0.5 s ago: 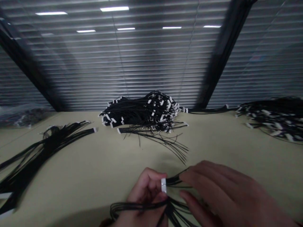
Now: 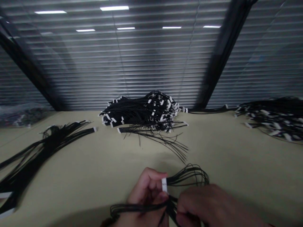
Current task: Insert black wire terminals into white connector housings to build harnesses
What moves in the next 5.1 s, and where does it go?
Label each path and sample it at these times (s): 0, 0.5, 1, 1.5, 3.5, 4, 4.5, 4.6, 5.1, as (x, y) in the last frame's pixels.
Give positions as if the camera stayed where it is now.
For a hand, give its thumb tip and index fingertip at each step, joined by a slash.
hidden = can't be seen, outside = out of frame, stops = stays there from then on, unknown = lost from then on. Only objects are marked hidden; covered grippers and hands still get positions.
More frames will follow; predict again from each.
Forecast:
black wire harness with white connector: (169, 199) (169, 199) (165, 192) (166, 196) (172, 209) (166, 190) (163, 189) stops
left hand: (166, 190)/(167, 185) (167, 191)/(167, 186) (169, 185)/(164, 183) (168, 192)/(162, 184) (172, 200)/(171, 190) (168, 183)/(165, 180) (161, 181)/(162, 175) (162, 184)/(162, 176) (163, 181)/(162, 175)

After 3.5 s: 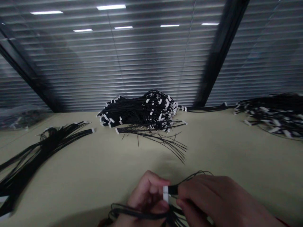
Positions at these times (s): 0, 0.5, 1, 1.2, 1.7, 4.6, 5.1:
black wire harness with white connector: (169, 211) (164, 191) (161, 190) (161, 191) (161, 189) hidden (163, 191)
left hand: (169, 201)/(169, 191) (166, 184)/(163, 181) (159, 182)/(160, 176) (159, 185)/(160, 177) (161, 182)/(160, 176) unknown

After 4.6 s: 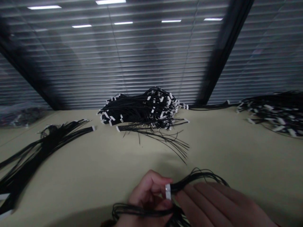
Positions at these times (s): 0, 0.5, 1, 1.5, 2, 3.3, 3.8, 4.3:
black wire harness with white connector: hidden (166, 191) (167, 193) (167, 193) (166, 193) (175, 214) (164, 184) (164, 191)

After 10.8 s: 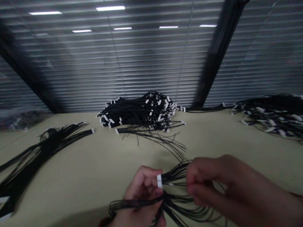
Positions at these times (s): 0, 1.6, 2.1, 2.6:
black wire harness with white connector: (164, 196) (161, 184) (160, 179) (155, 175)
left hand: (164, 192)/(161, 181) (164, 179)/(160, 175) (160, 175)/(155, 171) (159, 172)/(153, 168)

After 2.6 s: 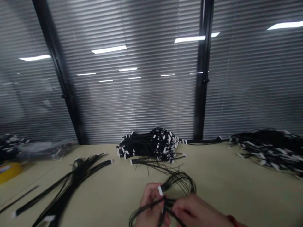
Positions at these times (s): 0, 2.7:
black wire harness with white connector: (165, 199) outside
left hand: (167, 194)/(164, 193) (175, 223)/(173, 213)
right hand: (177, 213)/outside (182, 219)/(182, 217)

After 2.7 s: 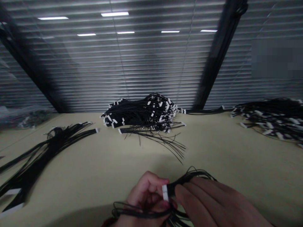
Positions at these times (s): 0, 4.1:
left hand: (167, 199)/(165, 188) (170, 193)/(168, 185)
right hand: (177, 199)/(176, 192) (182, 190)/(186, 205)

